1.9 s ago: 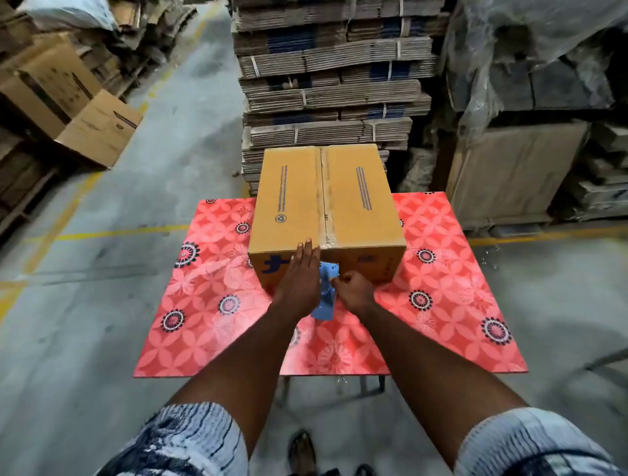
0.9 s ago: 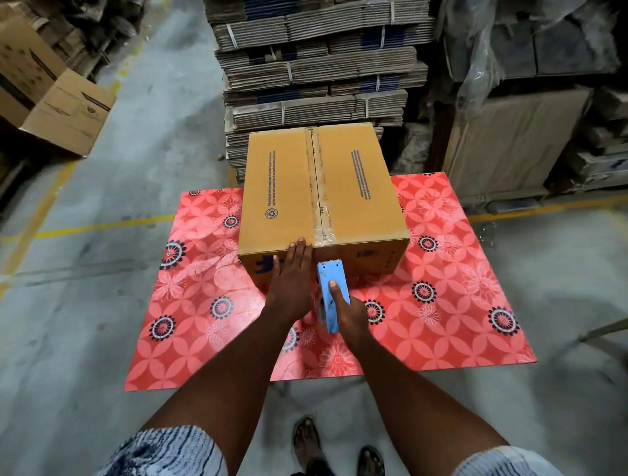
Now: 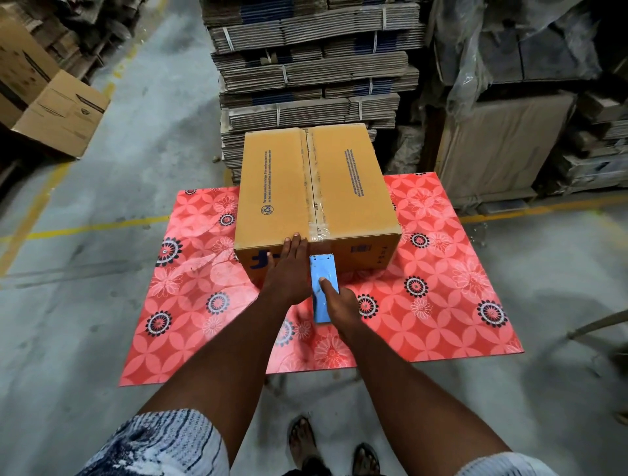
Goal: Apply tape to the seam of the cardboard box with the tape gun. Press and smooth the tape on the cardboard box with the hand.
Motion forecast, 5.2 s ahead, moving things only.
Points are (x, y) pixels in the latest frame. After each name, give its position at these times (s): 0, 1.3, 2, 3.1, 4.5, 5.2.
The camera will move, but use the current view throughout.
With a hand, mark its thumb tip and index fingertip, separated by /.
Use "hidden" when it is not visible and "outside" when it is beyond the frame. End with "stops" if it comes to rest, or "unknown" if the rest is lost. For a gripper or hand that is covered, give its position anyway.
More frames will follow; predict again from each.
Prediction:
blue tape gun with clear tape roll: (324, 289) (326, 313) (386, 296) (388, 271) stops
left hand: (312, 275)/(301, 236) (294, 280)/(301, 235) (306, 275)/(301, 239) (315, 242)/(300, 233) (316, 245)/(305, 226) (304, 247)/(306, 230)
right hand: (323, 279)/(322, 292) (323, 293)/(324, 300) (363, 294)/(369, 296) (325, 241)/(327, 227) (327, 244)/(331, 230) (332, 245)/(332, 233)

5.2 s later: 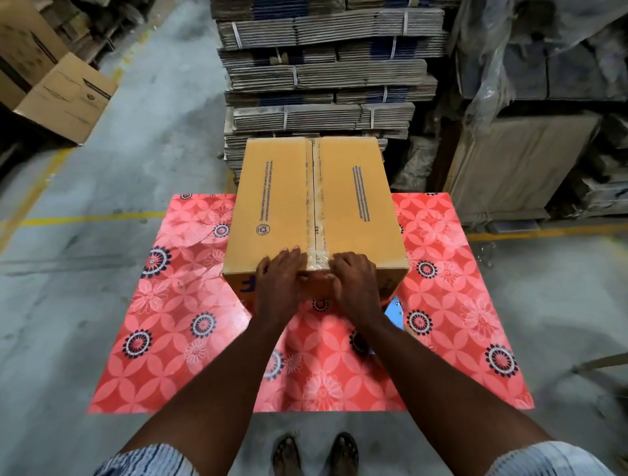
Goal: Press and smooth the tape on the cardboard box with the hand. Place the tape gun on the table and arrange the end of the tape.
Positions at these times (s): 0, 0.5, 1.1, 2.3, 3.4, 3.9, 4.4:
blue tape gun with clear tape roll: (394, 320) (394, 320) (394, 320) (399, 342) (332, 361) (303, 346) (306, 344)
left hand: (299, 278)/(304, 257) (299, 281)/(295, 255) (312, 278)/(313, 257) (380, 361)/(380, 344) (311, 343)/(318, 348) (269, 329)/(270, 331) (329, 361)/(311, 353)
right hand: (331, 277)/(332, 263) (327, 288)/(335, 254) (323, 280)/(318, 261) (395, 345)/(404, 341) (330, 381)/(332, 351) (321, 353)/(322, 340) (333, 347)/(335, 342)

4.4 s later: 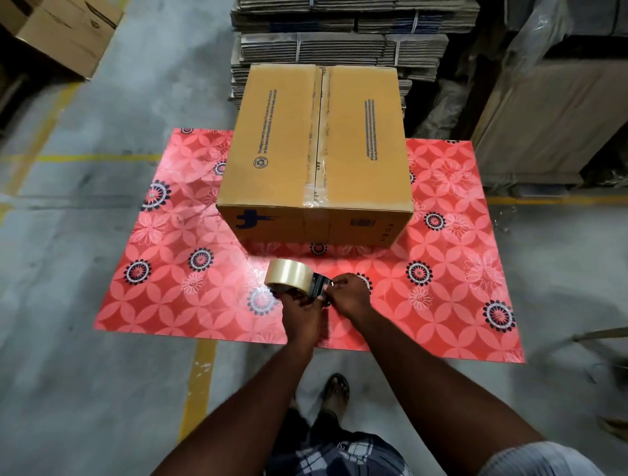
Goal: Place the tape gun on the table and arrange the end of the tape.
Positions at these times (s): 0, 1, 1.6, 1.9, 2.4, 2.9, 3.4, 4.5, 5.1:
blue tape gun with clear tape roll: (296, 280) (298, 282) (300, 279) (306, 280) (316, 276) (321, 279) (316, 281) stops
left hand: (321, 301)/(304, 293) (317, 291)/(289, 292) (315, 291)/(285, 286) (320, 321)/(300, 293) (320, 322)/(304, 277) (318, 321)/(304, 283) (317, 323)/(303, 289) (353, 322)/(362, 323) (349, 328)/(356, 328)
right hand: (327, 289)/(330, 285) (329, 298)/(329, 294) (328, 301)/(326, 295) (335, 300)/(331, 293) (348, 303)/(342, 295) (361, 314)/(358, 308) (362, 320)/(354, 309) (362, 309)/(356, 304) (367, 322)/(364, 320)

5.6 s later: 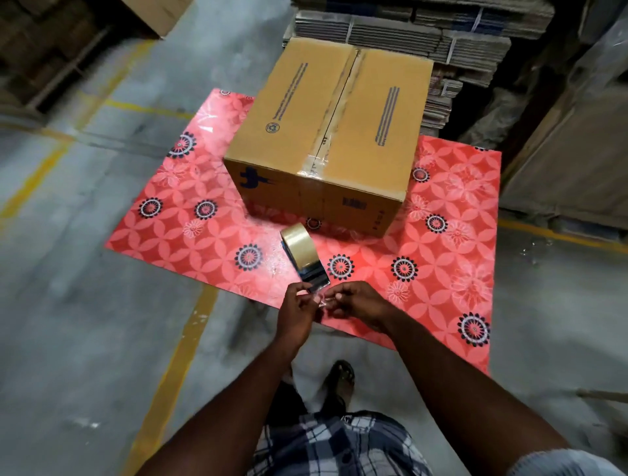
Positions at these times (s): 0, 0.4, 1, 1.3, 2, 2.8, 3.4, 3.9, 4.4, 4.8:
left hand: (320, 299)/(313, 289) (312, 308)/(321, 293) (319, 293)/(321, 293) (315, 288)/(318, 295) (309, 291)/(298, 293) (314, 293)/(301, 290) (313, 298)/(299, 293) (316, 302)/(303, 295) (311, 297)/(312, 299) (311, 304)/(313, 299)
right hand: (336, 301)/(325, 299) (334, 302)/(327, 295) (328, 295)/(326, 288) (329, 284)/(325, 288) (325, 289)/(326, 295) (326, 292)/(326, 293) (318, 289)/(322, 295) (320, 299)/(322, 298) (318, 295)/(319, 299) (326, 300)/(322, 300)

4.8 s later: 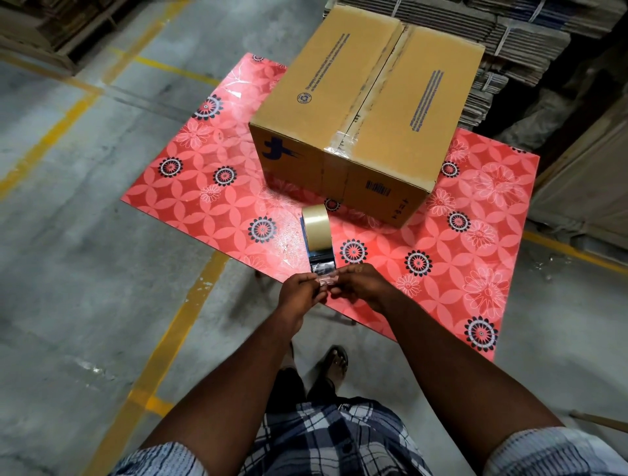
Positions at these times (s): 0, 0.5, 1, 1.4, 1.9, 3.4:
blue tape gun with clear tape roll: (318, 237) (318, 237) (318, 237) (318, 237) (318, 237) (333, 235)
left hand: (319, 284)/(322, 280) (322, 283)/(327, 286) (323, 281)/(329, 286) (320, 288)/(329, 284) (322, 289)/(329, 282) (338, 271)/(335, 247)
right hand: (335, 282)/(331, 282) (332, 279)/(331, 282) (329, 277)/(328, 280) (337, 283)/(335, 285) (338, 287)/(335, 281) (357, 252)/(360, 242)

